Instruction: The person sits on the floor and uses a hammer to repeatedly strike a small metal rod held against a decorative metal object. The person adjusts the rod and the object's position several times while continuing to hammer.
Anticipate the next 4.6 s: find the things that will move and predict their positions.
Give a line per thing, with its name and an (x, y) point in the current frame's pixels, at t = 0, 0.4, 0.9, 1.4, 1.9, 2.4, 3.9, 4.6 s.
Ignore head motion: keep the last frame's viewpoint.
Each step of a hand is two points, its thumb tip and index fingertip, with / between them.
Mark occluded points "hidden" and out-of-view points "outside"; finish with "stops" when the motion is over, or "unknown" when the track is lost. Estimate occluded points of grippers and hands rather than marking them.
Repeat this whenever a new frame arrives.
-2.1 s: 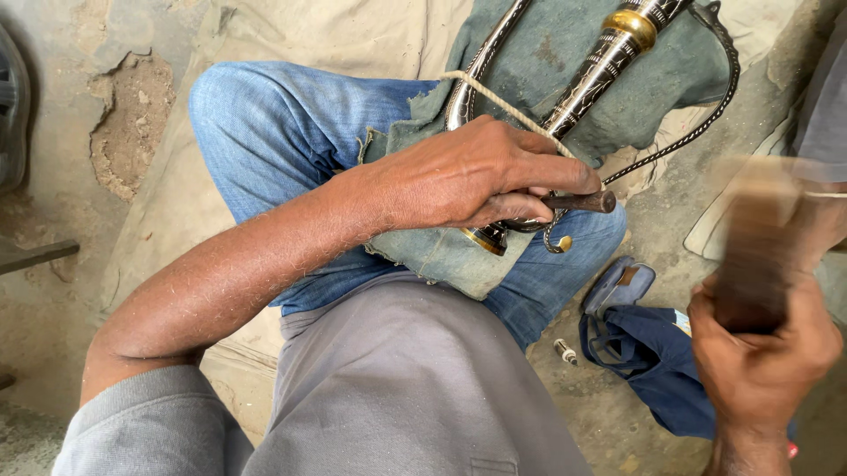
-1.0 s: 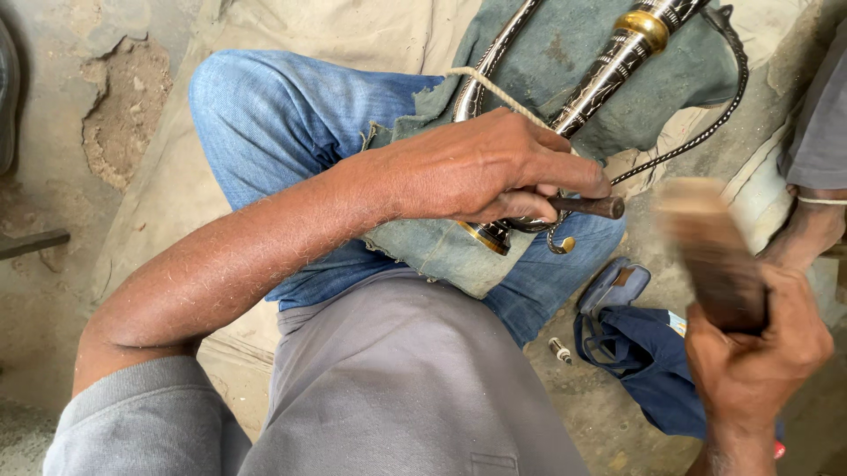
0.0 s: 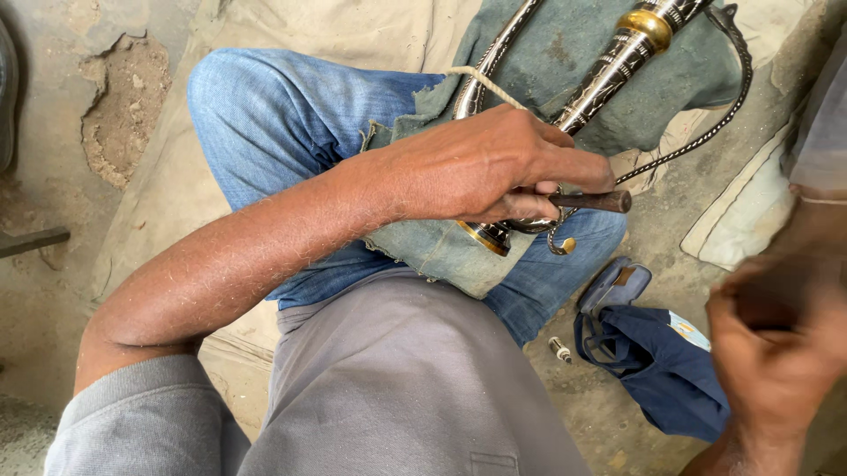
small metal chisel rod: (592, 201) (578, 201) (574, 201) (590, 176) (593, 208) (387, 59) (392, 135) (367, 193)
wooden mallet stick: (801, 258) (692, 247) (725, 247) (780, 319) (798, 332) (585, 272) hidden (506, 313)
engraved metal ewer: (576, 116) (576, 116) (576, 116) (576, 116) (576, 116) (576, 116) (561, 146) (548, 168)
green cloth-covered work board: (541, 97) (541, 97) (541, 97) (541, 97) (541, 97) (541, 97) (530, 111) (515, 140)
left hand: (564, 230)/(605, 177) (559, 232)/(597, 181) (560, 219)/(590, 181) (571, 216)/(580, 170) (570, 229)/(597, 190) (436, 61)/(412, 39) (428, 109)/(440, 123) (378, 185)/(369, 174)
right hand: (713, 281)/(748, 265) (715, 288)/(740, 283) (711, 288)/(745, 276) (722, 296)/(733, 303) (748, 307)/(772, 292) (547, 275)/(578, 243) (572, 195)/(512, 166) (545, 208)/(549, 182)

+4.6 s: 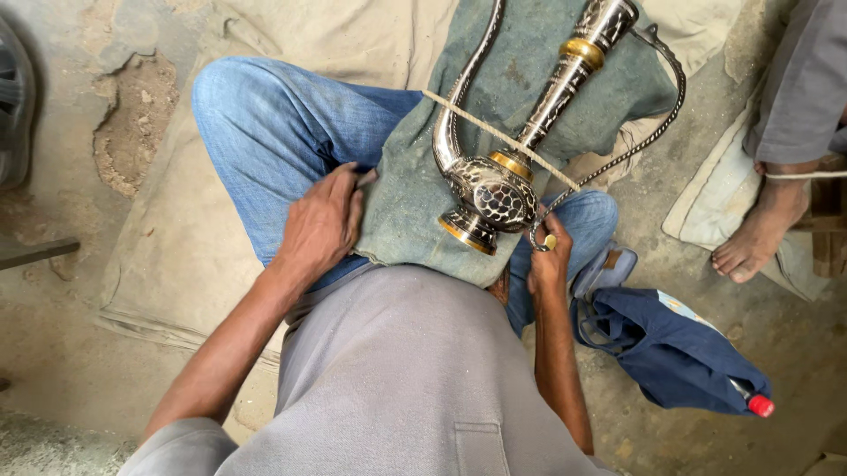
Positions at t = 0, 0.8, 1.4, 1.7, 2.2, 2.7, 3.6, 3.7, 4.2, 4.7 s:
small metal chisel rod: (367, 177) (515, 139) (551, 154) (553, 166) (547, 156) (548, 153) (555, 161) (556, 161) (559, 165) (562, 170)
wooden mallet stick: (500, 287) (548, 238) (686, 234) (724, 241) (744, 120) (729, 132) (696, 178) (775, 234) (726, 169) (750, 185)
engraved metal ewer: (527, 140) (540, 122) stops
green cloth-covered work board: (496, 116) (508, 102) stops
left hand: (377, 168)/(368, 160) (532, 172)/(549, 136) (537, 187)/(559, 143) (541, 189)/(566, 143) (531, 192)/(550, 137) (534, 190)/(551, 137) (533, 196)/(559, 144) (536, 196)/(561, 144) (541, 198)/(571, 149) (538, 200)/(574, 157)
right hand: (529, 186)/(531, 165) (567, 161)/(595, 136) (577, 246)/(615, 226) (652, 243)/(688, 227) (716, 216)/(728, 216) (720, 220)/(730, 213) (719, 245)/(725, 228) (723, 235)/(734, 226) (709, 243)/(725, 226) (698, 245)/(723, 221)

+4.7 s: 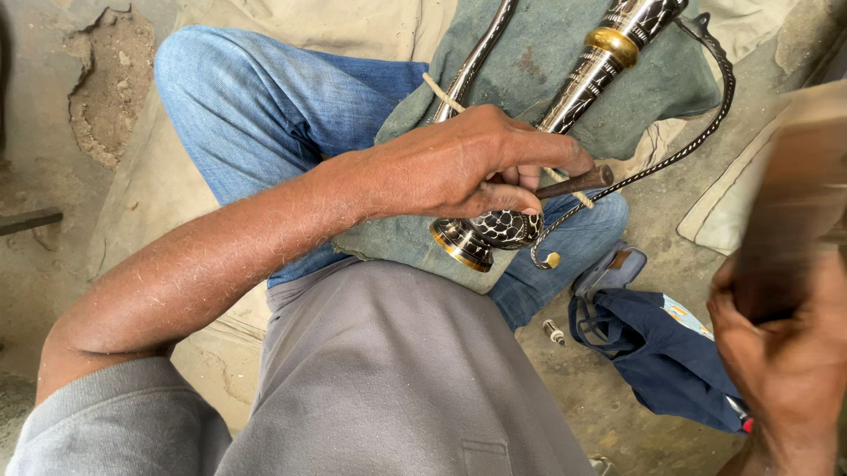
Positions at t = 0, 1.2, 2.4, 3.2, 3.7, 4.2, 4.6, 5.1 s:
small metal chisel rod: (574, 184) (579, 203) (577, 191) stops
wooden mallet stick: (791, 212) (785, 258) (744, 232) (685, 222) (678, 235) (746, 286) (699, 229) (734, 218)
left hand: (543, 216)/(590, 170) (541, 224)/(595, 188) (550, 218)/(585, 172) (552, 219)/(592, 174) (550, 220)/(590, 172) (546, 221)/(582, 174) (546, 220)/(588, 174) (546, 223)/(585, 180)
right hand: (720, 274)/(753, 252) (695, 283)/(715, 276) (716, 284)/(726, 281) (687, 287)/(704, 267) (689, 285)/(706, 275) (694, 280)/(715, 273) (683, 294)/(703, 285) (695, 289)/(711, 278)

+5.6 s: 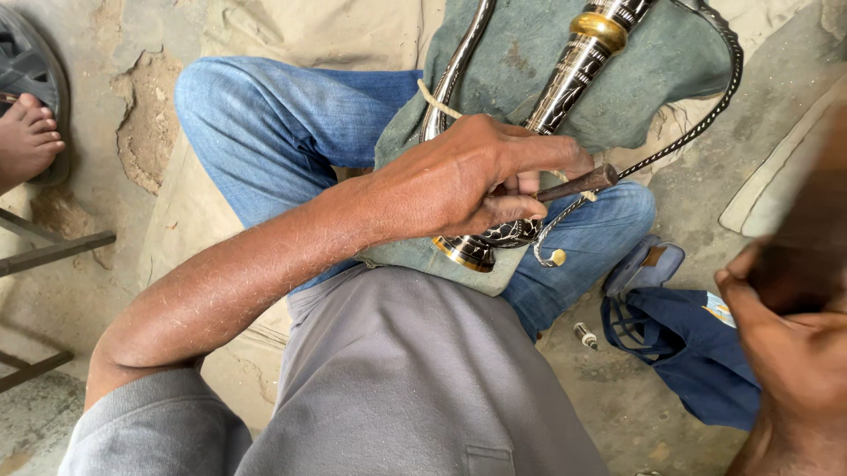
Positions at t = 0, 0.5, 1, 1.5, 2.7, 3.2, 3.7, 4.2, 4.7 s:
small metal chisel rod: (577, 185) (577, 188) (591, 201) (595, 221) (600, 216) (598, 203) (600, 198) (595, 200) (591, 197)
wooden mallet stick: (810, 231) (795, 209) (773, 326) (796, 272) (798, 262) (835, 246) (741, 234) (707, 234) (727, 231)
left hand: (547, 214)/(585, 166) (548, 219)/(590, 168) (566, 235)/(587, 192) (564, 248)/(611, 199) (556, 245)/(623, 195) (566, 235)/(615, 190) (558, 227)/(605, 187) stops
right hand: (735, 280)/(748, 273) (726, 283)/(761, 260) (772, 294)/(810, 273) (713, 313)/(748, 297) (710, 300)/(741, 283) (711, 297)/(753, 272) (719, 293)/(749, 252) stops

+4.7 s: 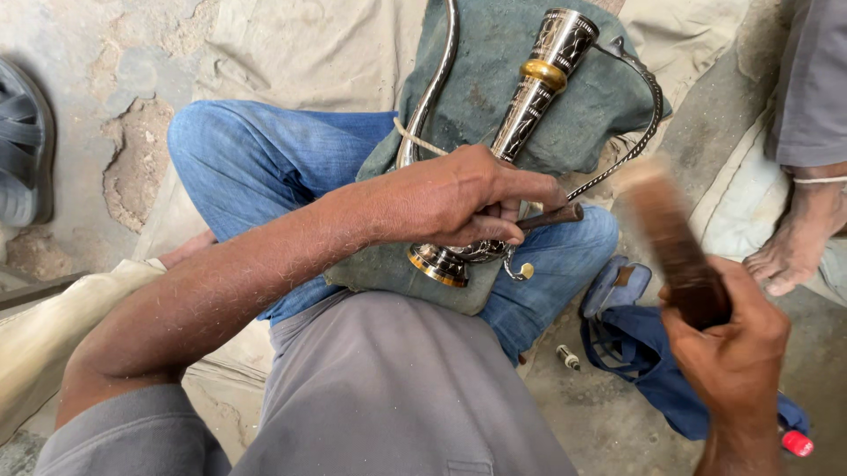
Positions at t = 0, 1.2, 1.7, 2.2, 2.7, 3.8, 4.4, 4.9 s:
small metal chisel rod: (549, 218) (544, 215) (546, 215) (543, 222) (377, 124) (389, 140) (433, 158) (454, 149)
wooden mallet stick: (675, 247) (783, 255) (755, 240) (776, 249) (603, 280) (559, 268) (567, 276) (702, 175)
left hand: (524, 245)/(560, 207) (527, 243)/(550, 203) (525, 242)/(562, 191) (523, 252)/(560, 213) (404, 153)/(390, 109) (409, 168)/(405, 143) (443, 188)/(436, 163) (461, 183)/(460, 130)
right hand: (676, 300)/(692, 265) (678, 299)/(711, 276) (686, 293)/(711, 283) (687, 292)/(723, 267) (561, 293)/(585, 269) (537, 254)/(546, 250) (540, 264)/(555, 260) (594, 256)/(642, 210)

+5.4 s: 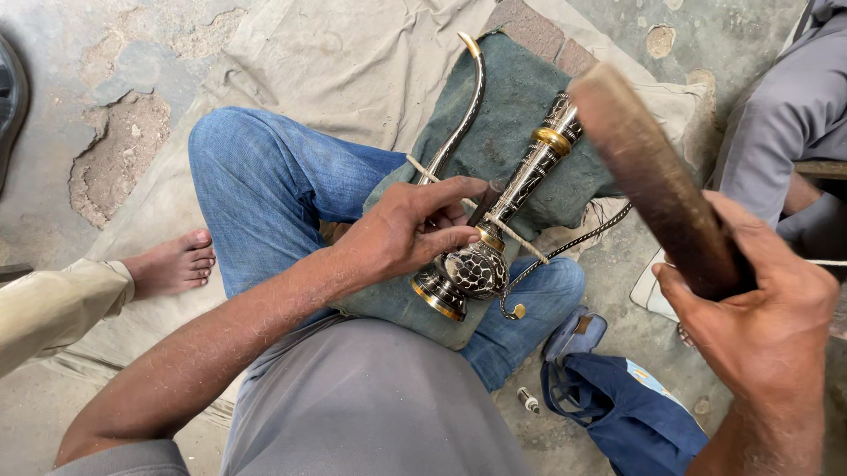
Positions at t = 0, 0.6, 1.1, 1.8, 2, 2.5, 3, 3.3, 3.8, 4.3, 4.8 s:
small metal chisel rod: (482, 208) (488, 210) (491, 214) (473, 210) (474, 210) (475, 210) (475, 214) (476, 217) (479, 219) (365, 198) (510, 252)
wooden mallet stick: (662, 185) (630, 200) (595, 216) (589, 164) (576, 185) (581, 171) (553, 201) (543, 197) (627, 166) (650, 262) (707, 369)
left hand: (475, 239)/(488, 189) (477, 245)/(496, 197) (477, 247)/(501, 200) (473, 244)/(482, 195) (470, 245)/(479, 198) (471, 245)/(481, 197) (473, 245)/(482, 195) (474, 246)/(486, 198) (472, 250)/(485, 202) (380, 225)/(376, 183) (493, 274)/(520, 236)
right hand: (658, 262)/(704, 201) (639, 281)/(664, 202) (633, 283)/(641, 207) (621, 248)/(628, 180) (621, 254)/(621, 189) (619, 246)/(630, 172) (612, 259)/(602, 177) (606, 257)/(603, 180) (589, 240)/(609, 180) (585, 305)/(611, 290) (651, 370)/(698, 336)

